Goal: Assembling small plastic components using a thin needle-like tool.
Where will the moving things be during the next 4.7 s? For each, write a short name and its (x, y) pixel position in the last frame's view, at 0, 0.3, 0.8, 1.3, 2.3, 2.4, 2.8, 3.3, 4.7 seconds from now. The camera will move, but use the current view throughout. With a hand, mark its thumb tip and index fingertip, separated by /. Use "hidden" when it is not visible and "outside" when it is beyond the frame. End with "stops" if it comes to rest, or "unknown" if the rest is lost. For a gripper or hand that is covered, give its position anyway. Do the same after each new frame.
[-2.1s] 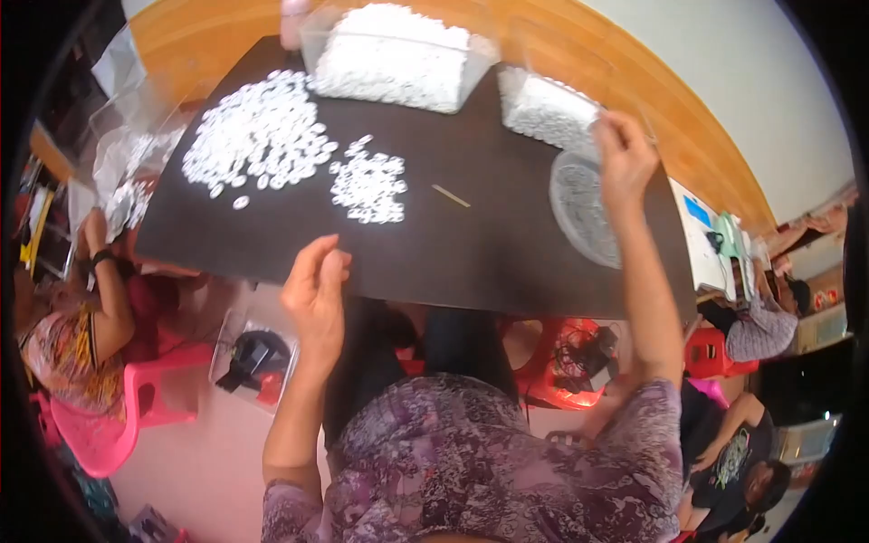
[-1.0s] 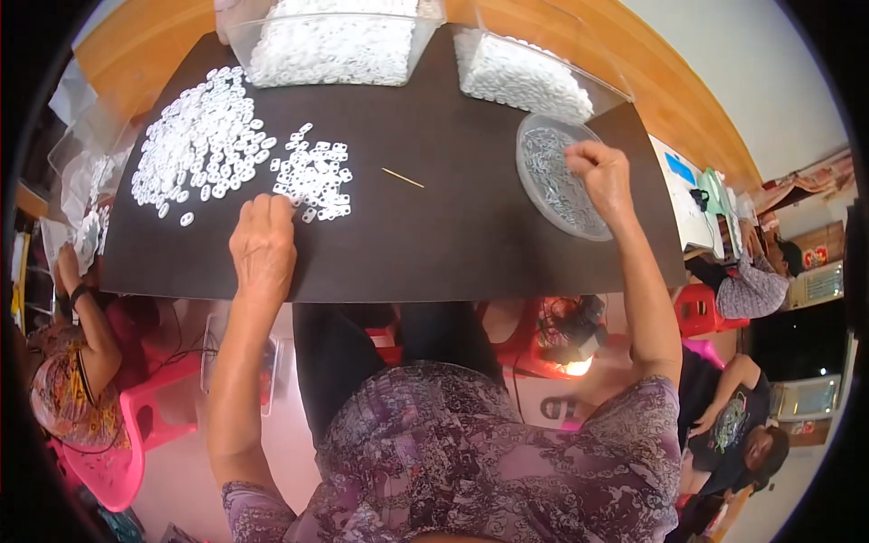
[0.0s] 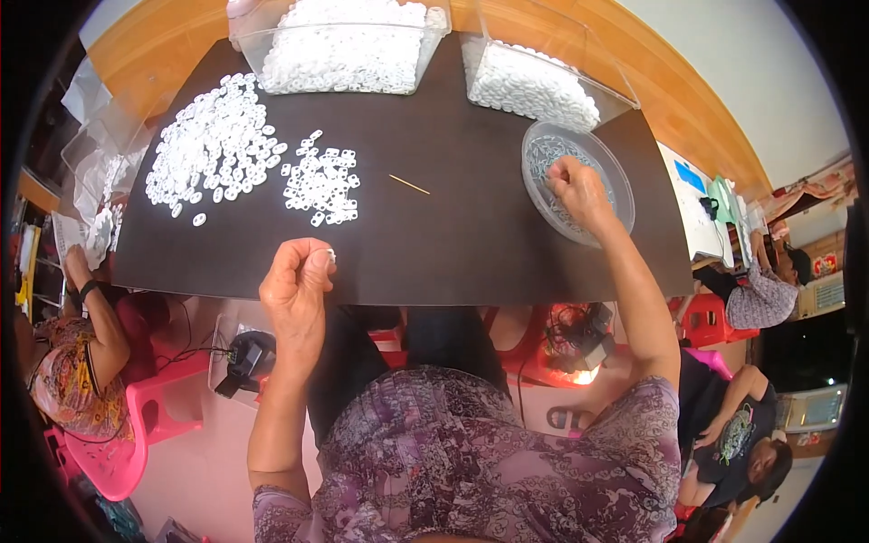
small white plastic slider insert: (331, 254) (339, 258) (364, 253) (360, 225) (330, 222) (329, 225) (340, 233) (341, 255) (312, 269)
tiny metal spring: hidden hidden (508, 194) (378, 233) hidden hidden hidden (354, 252) (321, 266)
left hand: (323, 247)/(328, 251) (331, 250)/(336, 255) (359, 250)/(362, 251) (361, 228)/(357, 227) (329, 225)/(329, 226) (329, 227)/(329, 228) (341, 236)/(340, 237) (337, 257)/(341, 248) (311, 271)/(315, 260)
right hand: (557, 178)/(559, 181) (562, 185)/(559, 183) (515, 196)/(515, 181) (384, 232)/(382, 215) (393, 205)/(389, 190) (398, 207)/(394, 193) (364, 257)/(366, 245) (367, 251)/(367, 250) (329, 264)/(334, 264)

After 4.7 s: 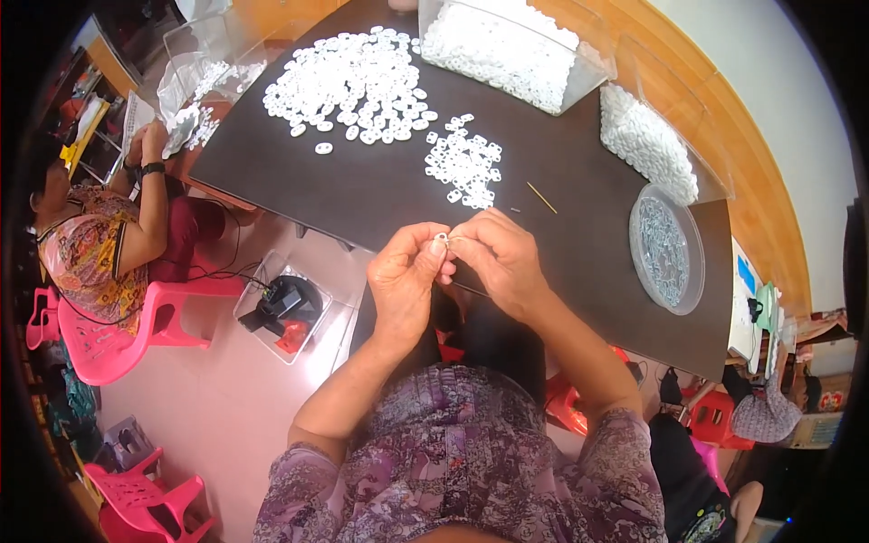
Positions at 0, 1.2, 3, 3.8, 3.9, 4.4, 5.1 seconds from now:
small white plastic slider insert: (441, 239) hidden (429, 253) (450, 269) (453, 273) (448, 274) (445, 263)
white oval two-hole plastic shell: hidden (439, 116) (452, 254) (473, 256) (477, 259) (464, 263) (452, 255)
tiny metal spring: (451, 239) hidden hidden (459, 266) (464, 269) (457, 272) hidden
right hand: (460, 240)/(465, 241) (444, 117)/(450, 117) (460, 255)/(450, 242) (483, 255)/(469, 237) (488, 259)/(474, 242) (478, 262)/(466, 247) (465, 260)/(460, 251)

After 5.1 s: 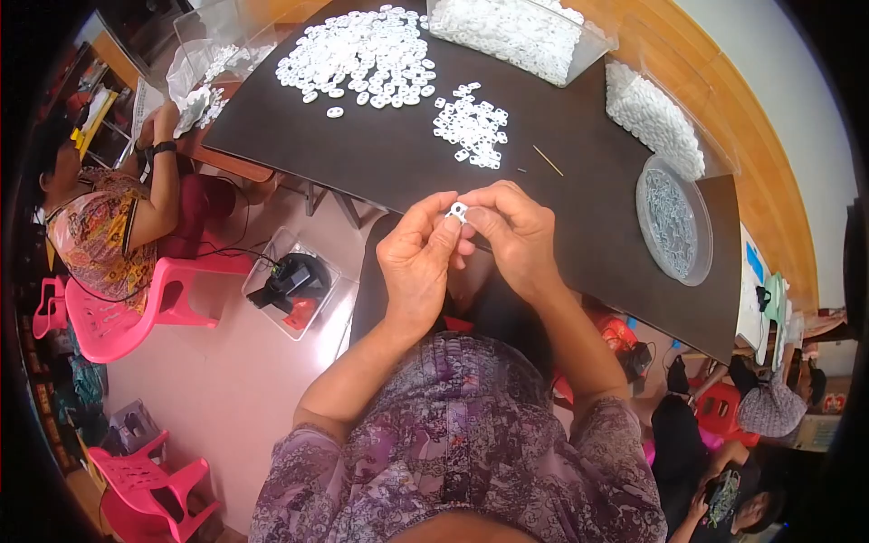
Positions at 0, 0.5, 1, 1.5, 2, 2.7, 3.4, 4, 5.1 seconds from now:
white oval two-hole plastic shell: (459, 209) (464, 210) (465, 205) (462, 207) (461, 212) (448, 208) (455, 218) (446, 220) (706, 106)
left hand: (454, 216)/(454, 196) (450, 206)/(453, 194) (452, 207)/(456, 195) (450, 211)/(455, 194) (449, 216)/(452, 197) (434, 206)/(441, 196) (435, 217)/(444, 206) (427, 218)/(439, 218) (453, 161)/(445, 160)
right hand: (472, 214)/(467, 205) (463, 230)/(466, 199) (466, 223)/(477, 195) (463, 227)/(472, 198) (459, 231)/(471, 201) (445, 230)/(456, 197) (443, 230)/(463, 205) (436, 225)/(453, 207) (707, 107)/(709, 106)

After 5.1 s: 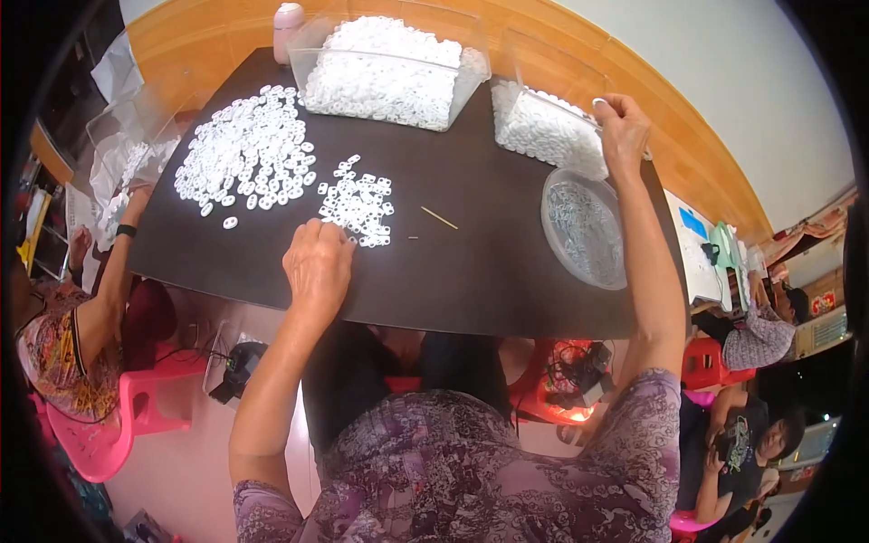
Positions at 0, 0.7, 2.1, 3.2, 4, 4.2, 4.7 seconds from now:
tiny metal spring: (413, 238) hidden (412, 235) (356, 301) (343, 292) (339, 293) hidden
small white plastic slider insert: hidden (354, 269) (353, 298) (349, 300) (339, 297) (336, 296) (329, 294)
left hand: (347, 243)/(339, 244) (349, 265)/(348, 258) (346, 292)/(352, 288) (352, 304)/(352, 300) (341, 299)/(339, 293) (339, 300)/(338, 293) (332, 296)/(335, 288)
right hand: (599, 103)/(602, 99) (402, 255)/(399, 245) (423, 233)/(422, 230) (366, 296)/(368, 300) (351, 290)/(353, 297) (347, 287)/(348, 294) (344, 284)/(346, 294)

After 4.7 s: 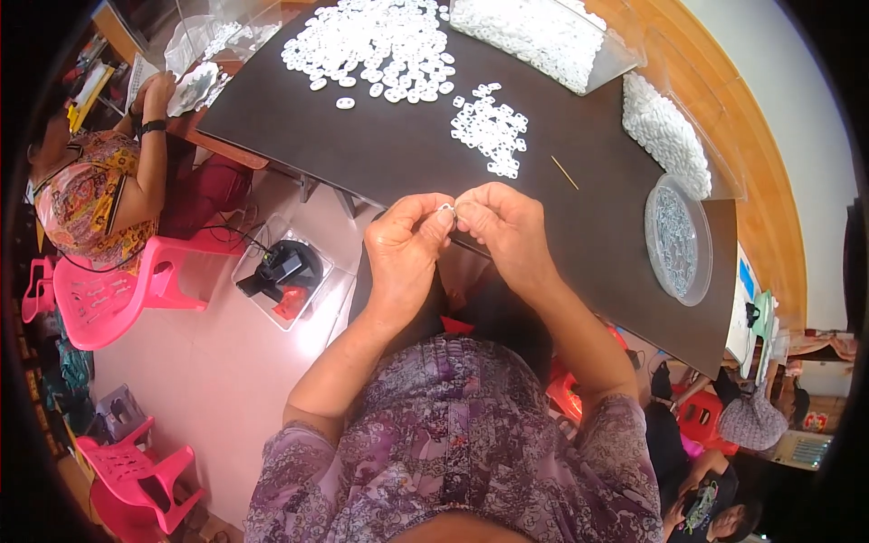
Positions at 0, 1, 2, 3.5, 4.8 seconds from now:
small white plastic slider insert: (445, 208) (455, 182) hidden (451, 197) (441, 194)
left hand: (449, 210)/(453, 203) (455, 186)/(450, 176) unknown
right hand: (466, 202)/(462, 213) (467, 191)/(473, 190) (485, 186)/(485, 181) (470, 192)/(467, 197) (456, 186)/(457, 190)

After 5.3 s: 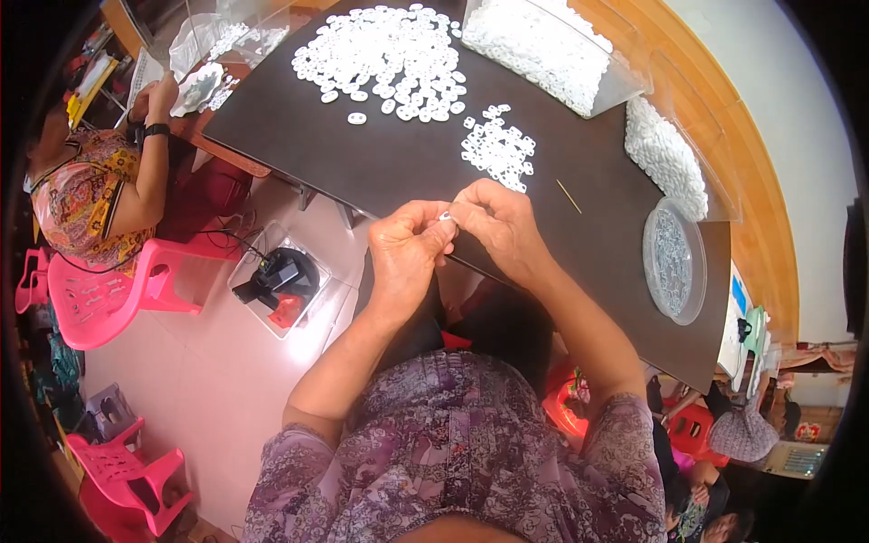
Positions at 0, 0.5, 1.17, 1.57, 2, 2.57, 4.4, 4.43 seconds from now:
tiny metal spring: hidden (451, 202) (451, 206) (455, 205) (462, 206) hidden (472, 225) (474, 226)
small white plastic slider insert: (445, 217) (442, 209) (443, 212) (445, 211) (452, 211) (451, 206) (464, 230) (464, 231)
white oval two-hole plastic shell: hidden hidden hidden (469, 148) (477, 198) (464, 213) (488, 216) (488, 217)
right hand: (459, 207)/(459, 215) (501, 161)/(497, 158) (459, 107)/(462, 105) (478, 144)/(469, 136) (481, 199)/(476, 194) (477, 217)/(467, 207) (497, 220)/(487, 206) (498, 220)/(488, 206)

